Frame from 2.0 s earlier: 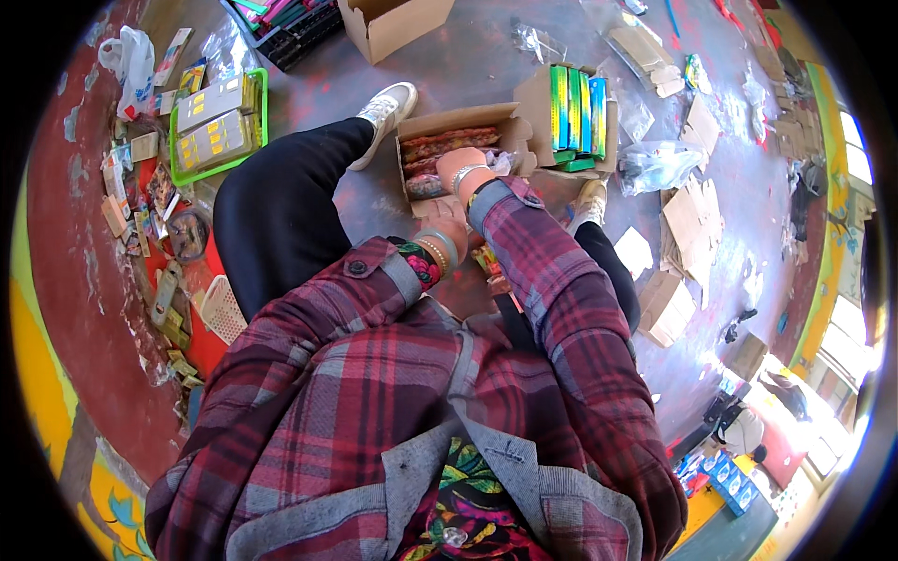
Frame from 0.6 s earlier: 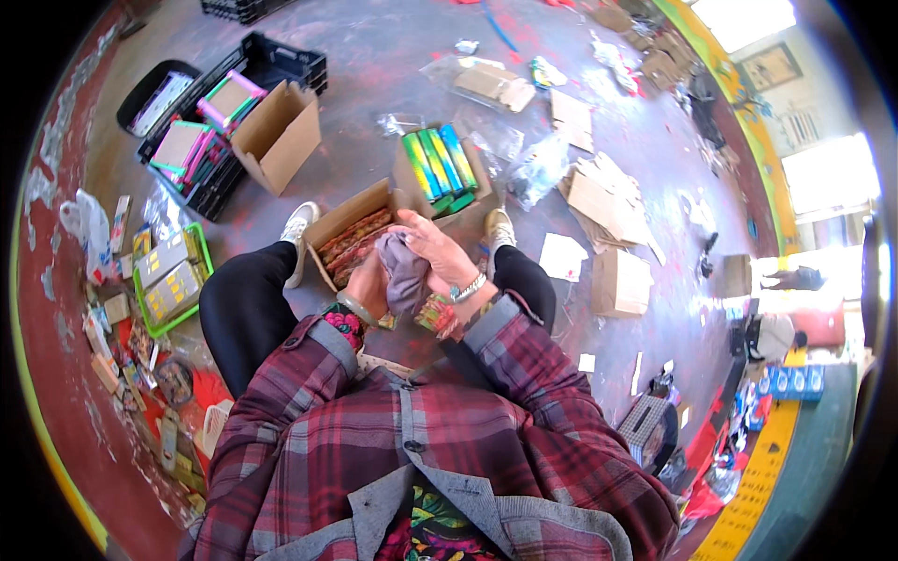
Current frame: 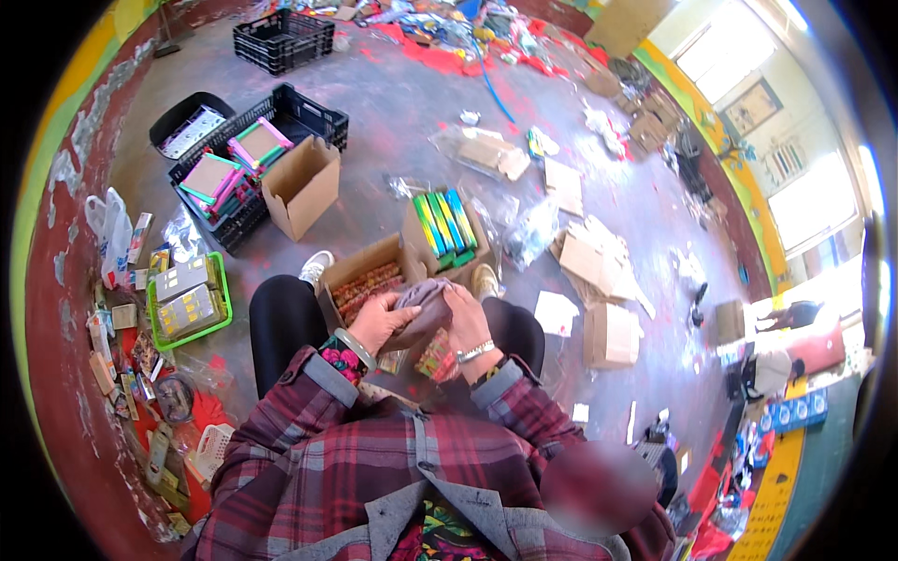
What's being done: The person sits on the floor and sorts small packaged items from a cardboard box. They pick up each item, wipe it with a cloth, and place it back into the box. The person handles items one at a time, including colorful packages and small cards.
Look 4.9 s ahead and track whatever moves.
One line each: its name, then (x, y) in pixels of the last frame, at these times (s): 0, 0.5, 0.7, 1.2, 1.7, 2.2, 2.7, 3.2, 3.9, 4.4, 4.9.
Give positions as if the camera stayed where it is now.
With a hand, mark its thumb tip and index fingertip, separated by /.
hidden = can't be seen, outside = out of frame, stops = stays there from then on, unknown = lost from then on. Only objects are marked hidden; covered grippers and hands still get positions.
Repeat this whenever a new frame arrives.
grey-purple cloth: (424, 306) (414, 287) (406, 278) (428, 324) (455, 317) (481, 309) (578, 311) (546, 387) (514, 366) (559, 358) (625, 342)
pack of red and blue hair clips: hidden hidden hidden hidden hidden hidden hidden (496, 370) (505, 370) (510, 369) (585, 314)
left hand: (415, 309)/(418, 302) (385, 266)/(395, 270) (383, 256)/(391, 258) (446, 298)/(457, 289) (434, 383)/(467, 374) (404, 340)/(428, 337) (409, 346)/(428, 337) (402, 342)/(413, 338) (400, 349)/(407, 343) (397, 349)/(401, 344) (408, 339)/(407, 337)
right hand: (446, 289)/(437, 283) (446, 275)/(433, 272) (438, 284)/(430, 273) (418, 339)/(404, 330) (414, 316)/(420, 291) (463, 297)/(465, 276) (578, 289)/(569, 286) (529, 392)/(528, 375) (504, 371)/(504, 361) (511, 381)/(510, 380) (611, 331)/(617, 322)

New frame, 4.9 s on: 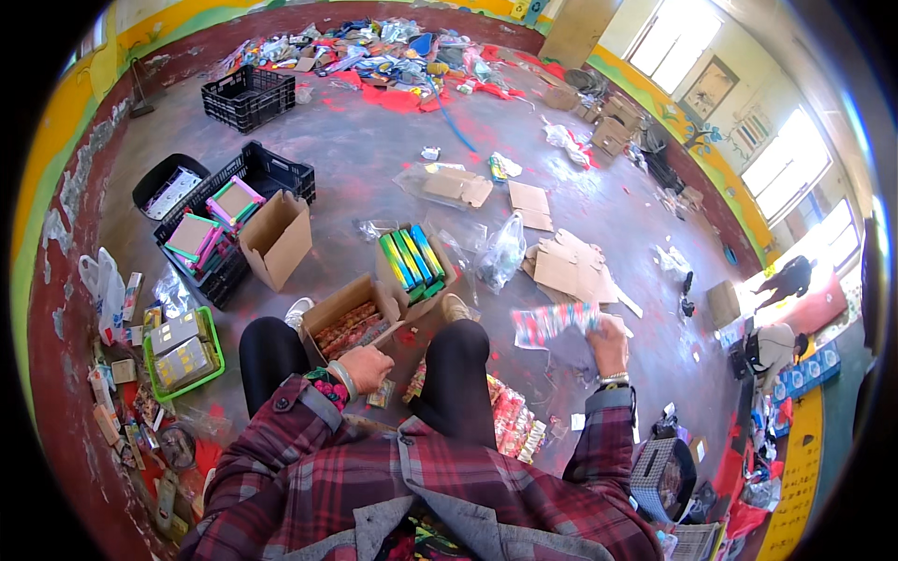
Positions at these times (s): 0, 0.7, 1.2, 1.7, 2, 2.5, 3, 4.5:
grey-purple cloth: (603, 344) (453, 328) (406, 293) (354, 311) (345, 335) (402, 317) (349, 381) (405, 384)
pack of red and blue hair clips: (556, 323) (371, 358) (373, 348) (363, 355) (359, 347) (360, 339) (358, 336) (373, 318)
left hand: (387, 368)/(386, 367) (336, 297)/(393, 297) (346, 306)/(378, 298) (335, 299)/(354, 286) (331, 296)/(359, 290) (324, 292)/(350, 286) (326, 293)/(369, 285) (330, 287)/(335, 282)
right hand: (587, 335)/(592, 325) (455, 285)/(445, 284) (414, 266)/(405, 249) (354, 319)/(347, 290) (366, 354)/(342, 330) (415, 299)/(402, 284) (367, 394)/(342, 380) (395, 348)/(382, 333)

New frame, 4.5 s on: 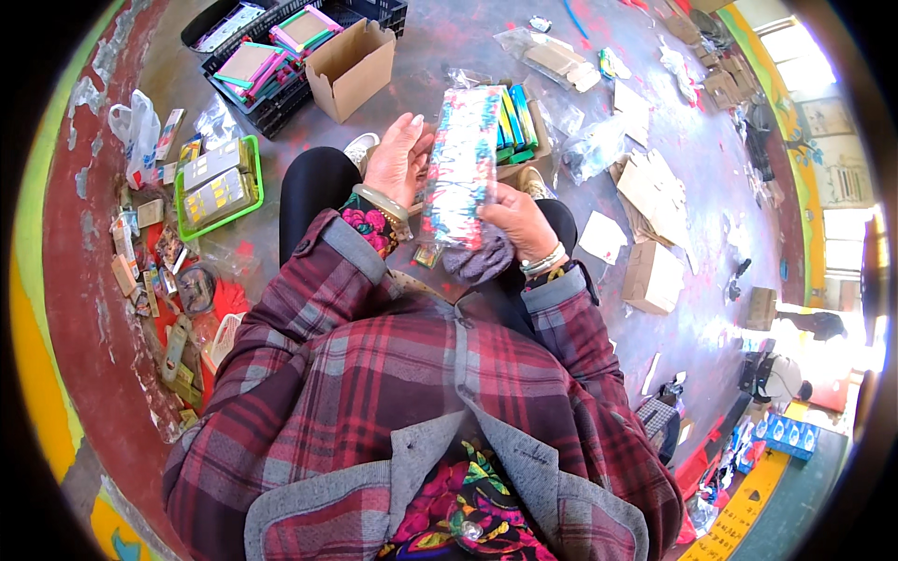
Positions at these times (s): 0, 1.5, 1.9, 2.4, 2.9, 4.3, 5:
grey-purple cloth: (478, 257) (576, 5) (574, 10) (637, 39) (745, 112) (491, 229) (512, 191)
pack of red and blue hair clips: (462, 168) (428, 145) (438, 133) (449, 143) (450, 155) (444, 159) (474, 108)
left hand: (416, 121)/(419, 118) (405, 134)/(431, 125) (409, 128)/(438, 126) (418, 131)/(443, 128) (423, 135)/(446, 129) (420, 145)/(444, 135) (332, 109)/(353, 98)
right hand: (479, 210)/(465, 189) outside outside (630, 6)/outside (750, 68)/(761, 62) (478, 177)/(461, 178) (498, 147)/(493, 139)

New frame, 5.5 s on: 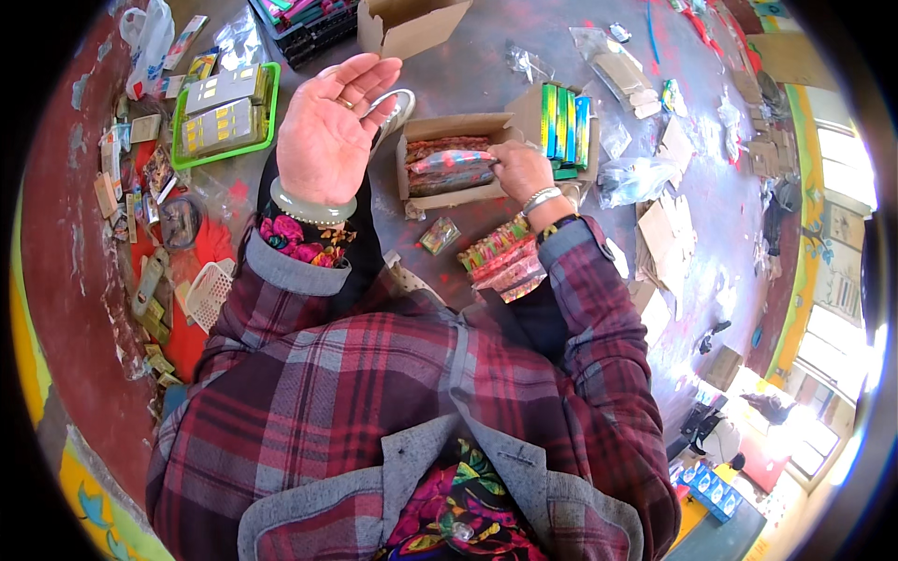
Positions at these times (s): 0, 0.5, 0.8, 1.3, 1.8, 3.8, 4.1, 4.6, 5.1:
grey-purple cloth: (526, 187) (502, 154) (496, 155) (552, 175) (619, 206) (599, 345) (541, 311) (589, 245) (435, 255)
pack of red and blue hair clips: (456, 161) (452, 137) (450, 137) (453, 139) (477, 139) (477, 139) hidden hidden hidden
pack of red flower hair clips: hidden hidden hidden hidden hidden (633, 310) (568, 215) (453, 187) (486, 178)
left hand: (318, 75)/(369, 54) (324, 77)/(382, 59) (340, 76)/(394, 59) (354, 77)/(409, 63) (384, 86)/(435, 81) (490, 165)/(506, 167) (482, 154)/(532, 147) (428, 124)/(504, 134) (449, 130)/(520, 152)
right hand: (498, 161)/(494, 154) (452, 140)/(455, 140) (452, 140)/(454, 138) (456, 151)/(460, 143) (617, 180)/(609, 170) (633, 332)/(631, 321) (588, 256)/(580, 225) (653, 214)/(630, 193) (434, 264)/(433, 224)

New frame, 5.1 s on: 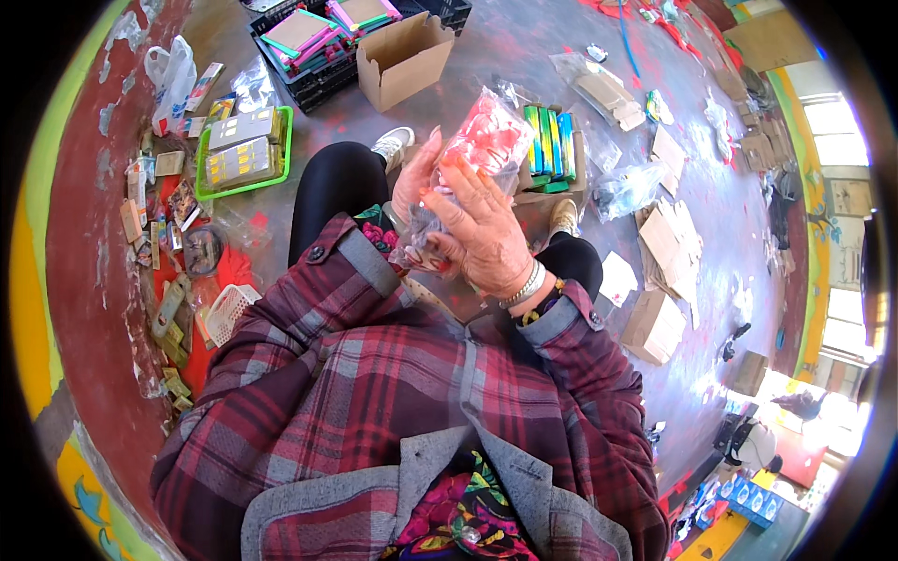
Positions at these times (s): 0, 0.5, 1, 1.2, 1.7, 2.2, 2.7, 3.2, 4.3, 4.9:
grey-purple cloth: (432, 227) (533, 112) (487, 245) (517, 231) (515, 237) (566, 156) (457, 186) (504, 257) hidden hidden
pack of red flower hair clips: (470, 168) (472, 205) (470, 186) (483, 192) (476, 198) (477, 195) (462, 184) (444, 155) (461, 181) (450, 178)
left hand: (436, 133)/(494, 144) (458, 149)/(497, 154) (470, 154)/(469, 129) (465, 143)/(468, 131) (468, 166)/(493, 171) (467, 165)/(492, 167) (437, 137)/(475, 133) (412, 115)/(449, 109) (336, 93)/(383, 76) (332, 98)/(383, 80)
right hand: (433, 239)/(427, 198) (548, 101)/(545, 86) (477, 180)/(475, 177) (514, 179)/(502, 167) (509, 184)/(493, 171) (598, 123)/(594, 104) (464, 174)/(467, 137) (525, 247)/(514, 241) (472, 179)/(472, 178) (456, 178)/(456, 176)

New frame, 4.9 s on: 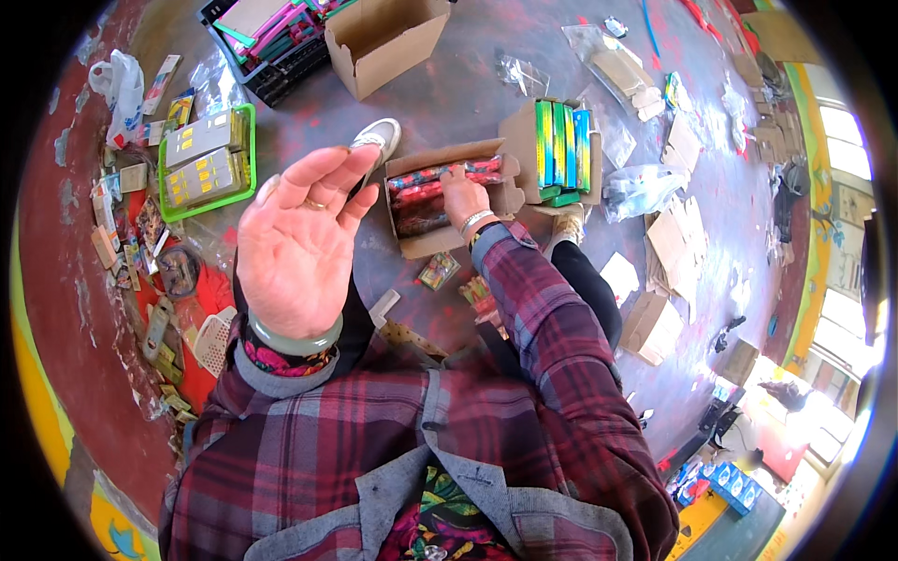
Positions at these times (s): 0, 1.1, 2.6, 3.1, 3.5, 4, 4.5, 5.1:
grey-purple cloth: hidden (525, 229) hidden hidden hidden (515, 220) (656, 302) hidden
pack of red flower hair clips: (443, 187) (437, 189) (444, 184) (451, 179) (449, 183) (465, 194) stops
left hand: (254, 194)/(329, 145) (298, 202)/(373, 156) (326, 211)/(401, 169) (364, 216)/(420, 186) (363, 217)/(422, 187) (350, 213)/(422, 182) (398, 222)/(458, 193) (472, 236)/(486, 244)
right hand: (450, 187)/(451, 183) (454, 188)/(447, 172) (458, 189)/(460, 188) (469, 180)/(469, 178) (473, 187)/(472, 184) (500, 205)/(493, 204) (687, 286)/(674, 282) (575, 349)/(574, 342)

